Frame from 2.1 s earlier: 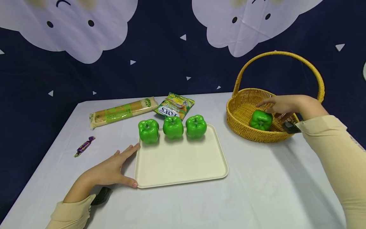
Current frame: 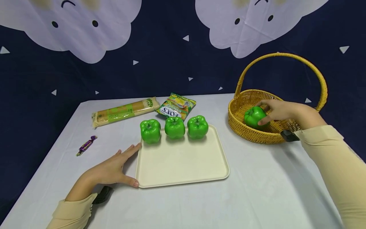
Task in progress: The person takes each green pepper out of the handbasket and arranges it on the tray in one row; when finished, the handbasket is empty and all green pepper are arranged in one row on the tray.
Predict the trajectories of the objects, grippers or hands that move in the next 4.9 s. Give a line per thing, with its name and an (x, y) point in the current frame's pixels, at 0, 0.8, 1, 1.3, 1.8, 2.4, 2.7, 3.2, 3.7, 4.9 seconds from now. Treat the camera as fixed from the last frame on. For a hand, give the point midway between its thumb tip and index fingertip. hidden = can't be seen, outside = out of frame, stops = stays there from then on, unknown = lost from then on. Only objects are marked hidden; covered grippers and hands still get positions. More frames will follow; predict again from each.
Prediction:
green bell pepper: (255, 117) (247, 108) (243, 109) (241, 108) (234, 107) (223, 112) (221, 115) (219, 119) (218, 122) (213, 125)
right hand: (258, 116) (250, 109) (247, 109) (244, 108) (237, 107) (226, 113) (224, 115) (223, 120) (221, 123) (215, 126)

